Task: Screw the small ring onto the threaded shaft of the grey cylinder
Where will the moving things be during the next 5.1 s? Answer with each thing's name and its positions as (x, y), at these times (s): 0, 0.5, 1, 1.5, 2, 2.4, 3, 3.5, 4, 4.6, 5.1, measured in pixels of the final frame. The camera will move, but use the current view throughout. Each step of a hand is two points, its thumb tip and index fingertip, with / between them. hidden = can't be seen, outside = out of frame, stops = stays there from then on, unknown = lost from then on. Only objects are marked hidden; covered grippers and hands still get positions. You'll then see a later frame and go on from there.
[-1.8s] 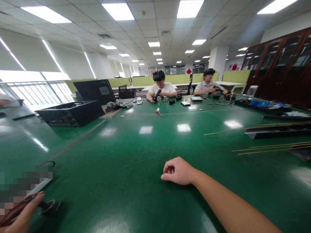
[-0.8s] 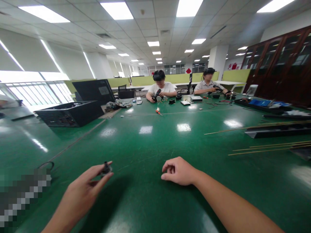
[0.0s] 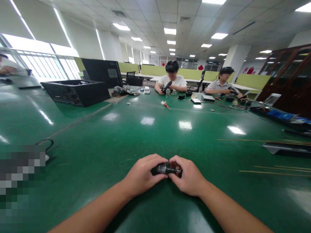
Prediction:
grey cylinder with threaded shaft: (164, 169) (163, 169) (163, 171) (162, 170) (162, 168) (161, 167) (161, 166) (160, 166) stops
left hand: (166, 175)/(170, 165) (165, 174)/(168, 163) (166, 176)/(167, 170) (164, 175)/(166, 168) (165, 173)/(165, 166) (164, 172)/(165, 164) (164, 171)/(164, 164) (163, 171)/(164, 163) (163, 170)/(163, 163) stops
right hand: (172, 175)/(169, 167) (170, 175)/(168, 169) (169, 176)/(167, 173) (170, 175)/(169, 174) (169, 173)/(168, 172) (170, 170)/(170, 170) (171, 170)/(170, 169) (171, 169)/(170, 168) (171, 169)/(170, 167) stops

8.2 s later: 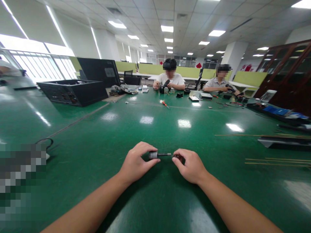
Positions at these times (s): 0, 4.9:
grey cylinder with threaded shaft: (155, 155) (113, 150)
left hand: (158, 160)/(157, 153) (131, 155)/(125, 145)
right hand: (174, 159)/(173, 160) (165, 198)/(156, 172)

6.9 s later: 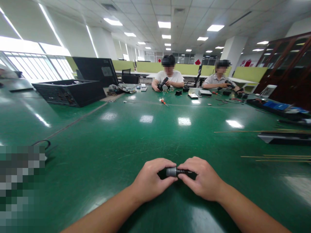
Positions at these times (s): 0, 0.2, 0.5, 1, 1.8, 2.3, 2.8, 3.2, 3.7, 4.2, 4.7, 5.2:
left hand: (176, 179)/(177, 169) (175, 179)/(177, 169) (175, 179)/(177, 169) (175, 179)/(177, 169) (174, 177)/(176, 167) (173, 177)/(175, 167) (173, 175)/(174, 166) (172, 175)/(174, 165) stops
right hand: (180, 177)/(177, 173) (180, 177)/(178, 174) (180, 177)/(178, 174) (181, 177)/(179, 174) (182, 175)/(179, 173) (181, 175)/(179, 172) (182, 174)/(180, 171) (182, 173)/(180, 170) (183, 172)/(180, 170) stops

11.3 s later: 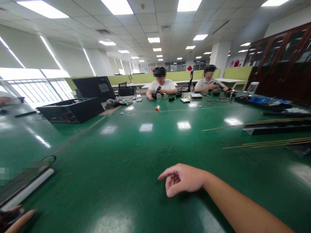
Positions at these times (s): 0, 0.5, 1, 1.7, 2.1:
grey cylinder with threaded shaft: hidden (157, 165) (163, 163) (167, 167) (168, 169)
right hand: (169, 202)/(157, 181) (180, 152)/(176, 151) (174, 176)/(172, 158) (174, 174)/(173, 170) (174, 173)/(173, 172)

